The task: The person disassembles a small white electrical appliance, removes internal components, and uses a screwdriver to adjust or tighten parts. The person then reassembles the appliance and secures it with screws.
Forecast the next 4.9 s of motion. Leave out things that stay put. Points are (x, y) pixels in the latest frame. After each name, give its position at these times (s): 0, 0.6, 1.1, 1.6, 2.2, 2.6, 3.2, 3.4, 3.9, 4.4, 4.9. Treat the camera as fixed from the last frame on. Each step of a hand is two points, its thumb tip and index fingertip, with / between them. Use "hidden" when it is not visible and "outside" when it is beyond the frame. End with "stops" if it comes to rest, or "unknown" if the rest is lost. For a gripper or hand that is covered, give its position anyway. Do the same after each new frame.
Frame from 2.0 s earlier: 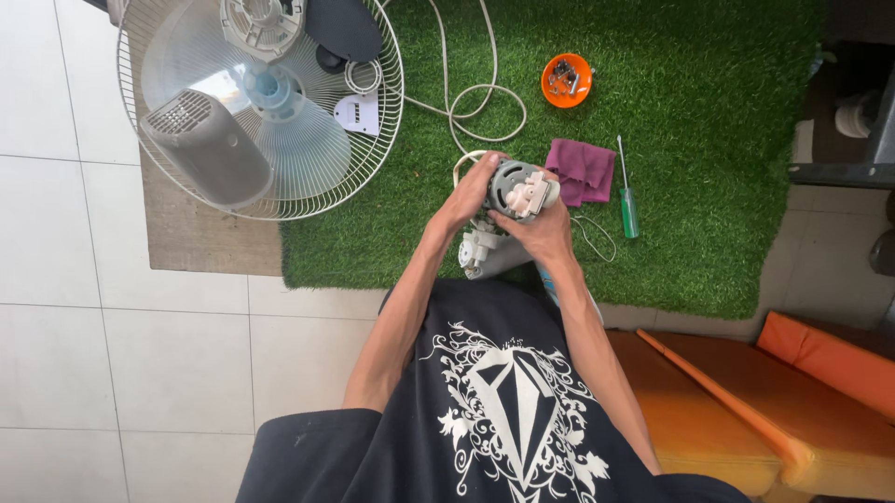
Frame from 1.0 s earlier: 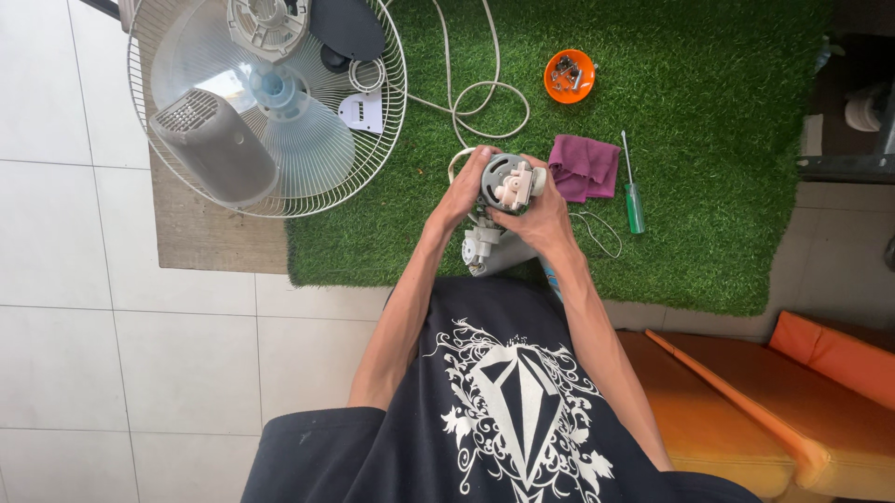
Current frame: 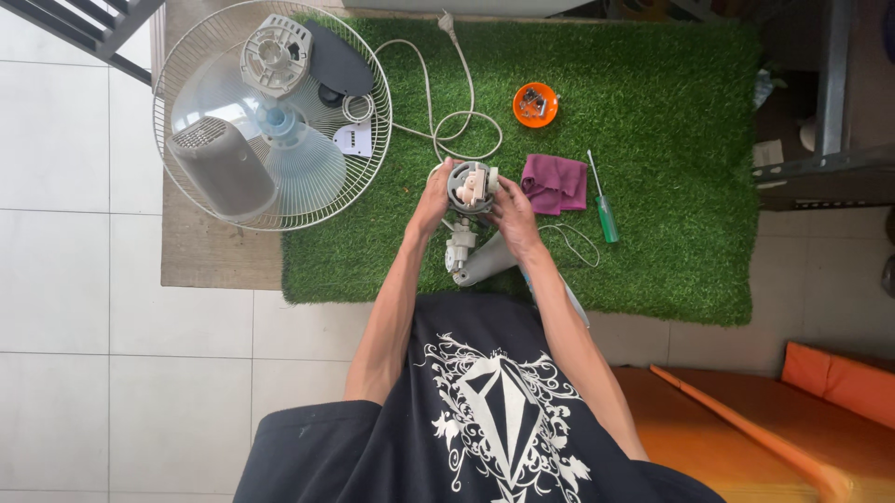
fan motor assembly with white neck: (471, 187) (474, 182) (466, 179) (462, 179) (472, 171) (469, 170) (475, 166) (473, 167) (477, 173) (458, 182) (463, 177)
small metal screw: hidden hidden hidden hidden hidden hidden hidden (526, 93) (503, 147) (485, 173) (485, 170)
left hand: (447, 158)/(469, 166) (460, 155)/(455, 152) (453, 150)/(451, 152) (450, 153)/(448, 152) (464, 145)/(454, 140) (470, 151)/(456, 144) (482, 150)/(459, 148) (481, 150)/(461, 147) (480, 158)/(465, 154) (450, 161)/(449, 165) (461, 160)/(461, 156)
right hand: (498, 187)/(492, 176) (496, 180)/(492, 170) (490, 178)/(491, 168) (484, 181)/(488, 169) (530, 113)/(533, 107) (517, 101)/(519, 93) (524, 99)/(526, 94) (529, 94)/(527, 91) (506, 149)/(507, 148) (488, 176)/(490, 175) (486, 172)/(494, 175)

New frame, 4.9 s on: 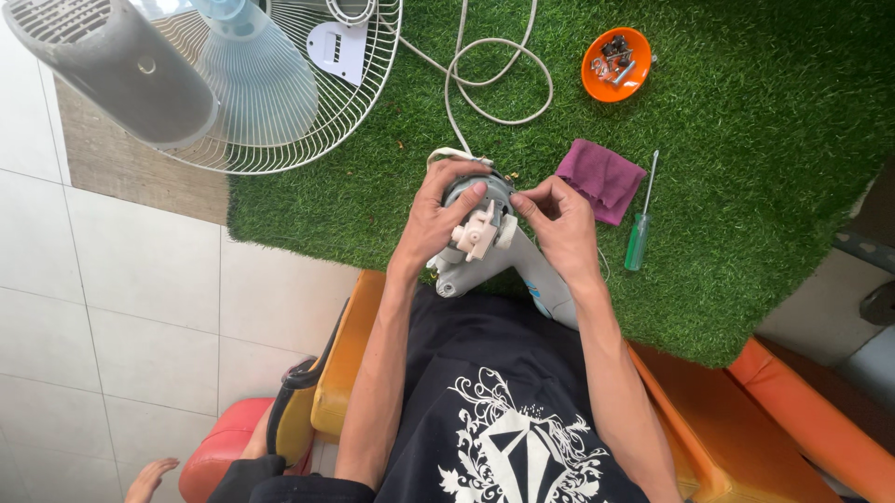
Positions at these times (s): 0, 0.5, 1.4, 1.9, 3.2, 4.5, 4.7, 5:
fan motor assembly with white neck: (478, 214) (496, 226) (469, 236) (482, 225) (512, 162) (508, 183) stops
small metal screw: hidden hidden hidden hidden hidden (505, 223) (524, 219) (533, 205)
left hand: (483, 190)/(485, 172) (489, 200)/(488, 181) (465, 224)/(467, 201) (484, 203)/(483, 180) (510, 131)/(508, 119) (497, 153)/(498, 142) (498, 158)/(498, 146) (497, 162)/(498, 148)
right hand: (513, 200)/(521, 202) (521, 193)/(523, 187) (497, 229)/(498, 206) (509, 207)/(511, 188) (613, 69)/(626, 65) (508, 235)/(511, 229) (525, 225)/(525, 217) (535, 213)/(536, 207)

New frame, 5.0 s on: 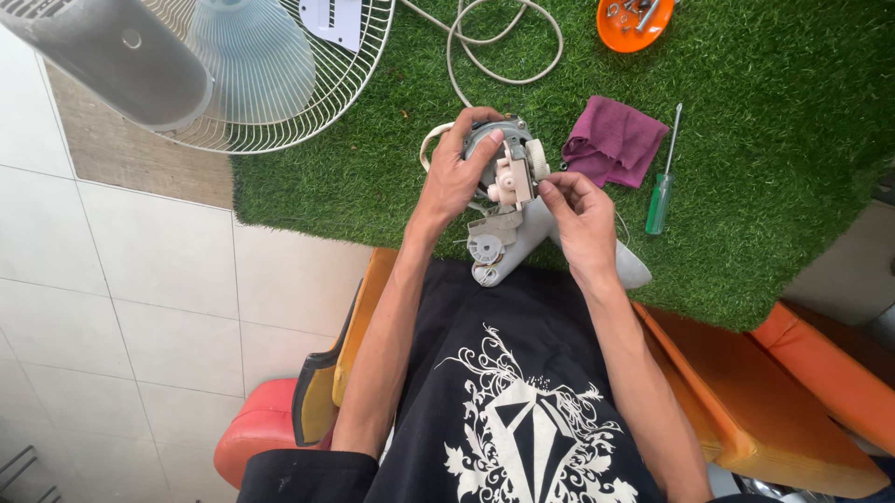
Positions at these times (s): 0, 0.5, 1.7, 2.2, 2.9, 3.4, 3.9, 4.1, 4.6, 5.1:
fan motor assembly with white neck: (508, 163) (503, 159) (468, 158) (423, 146) (422, 133) (462, 135) (478, 135) (475, 135) (479, 134) (482, 138)
small metal screw: hidden hidden hidden hidden (641, 16) (503, 143) (514, 154) (512, 158) hidden hidden
left hand: (499, 135)/(500, 120) (492, 133)/(496, 119) (445, 129)/(457, 119) (426, 152)/(418, 111) (413, 123)/(421, 100) (429, 101)/(455, 98) (453, 102)/(470, 97) (446, 101)/(466, 95) (453, 104)/(471, 99) (460, 104)/(475, 103)
right hand: (542, 188)/(543, 182) (533, 179)/(537, 175) (544, 153)/(546, 153) (519, 155)/(524, 140) (638, 22)/(654, 12) (506, 150)/(508, 156) (522, 159)/(510, 160) (516, 167)/(508, 161) (542, 160)/(538, 155) (650, 212)/(674, 208)

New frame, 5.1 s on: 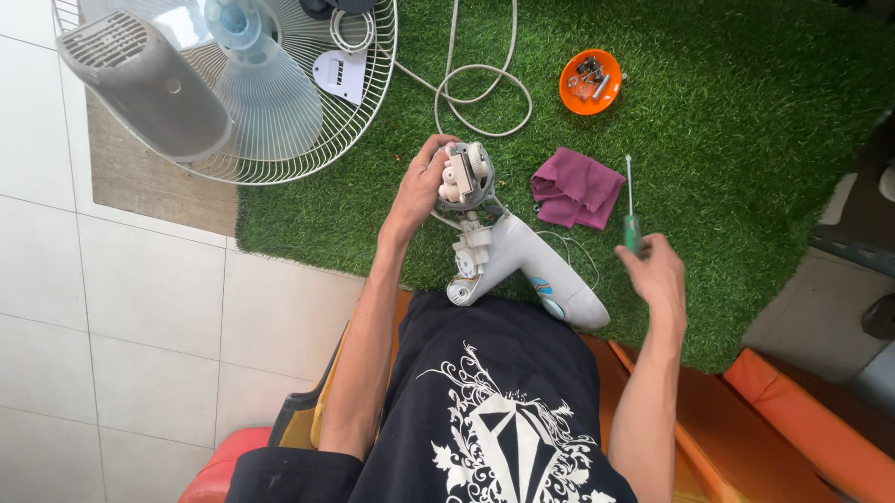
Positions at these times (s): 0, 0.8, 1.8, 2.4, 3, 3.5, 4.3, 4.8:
fan motor assembly with white neck: (466, 176) (475, 204) (475, 206) (477, 207) (485, 209) (487, 207) (489, 212) (484, 225)
green-handled screwdriver: (632, 225) (561, 194) (564, 195) (557, 189) (544, 199) (555, 187) (557, 279) (557, 305)
left hand: (447, 147)/(460, 148) (469, 174)/(487, 168) (468, 176)/(485, 169) (472, 178)/(489, 170) (479, 182)/(495, 172) (480, 180)/(496, 172) (485, 184)/(506, 181) (481, 197)/(498, 182)
right hand: (617, 248)/(638, 246) (572, 191)/(592, 184) (569, 194)/(591, 186) (550, 190)/(589, 173) (535, 221)/(559, 202) (553, 202)/(577, 179) (543, 232)/(568, 197) (552, 281)/(590, 260)

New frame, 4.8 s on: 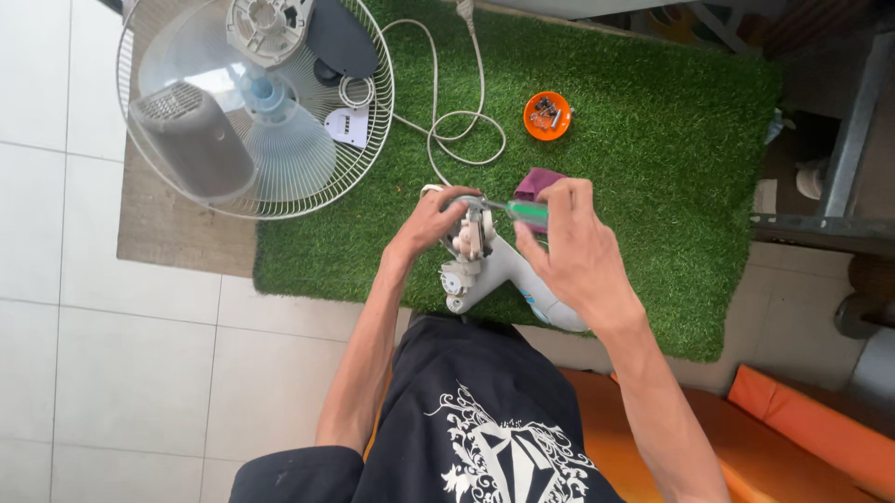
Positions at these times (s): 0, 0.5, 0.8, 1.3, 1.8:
green-handled screwdriver: (520, 211) (509, 230) (508, 227) (517, 223) (518, 228)
right hand: (522, 223)/(547, 200) (498, 247)/(531, 243) (499, 251)/(525, 247) (511, 243)/(539, 243) (514, 244)/(544, 239)

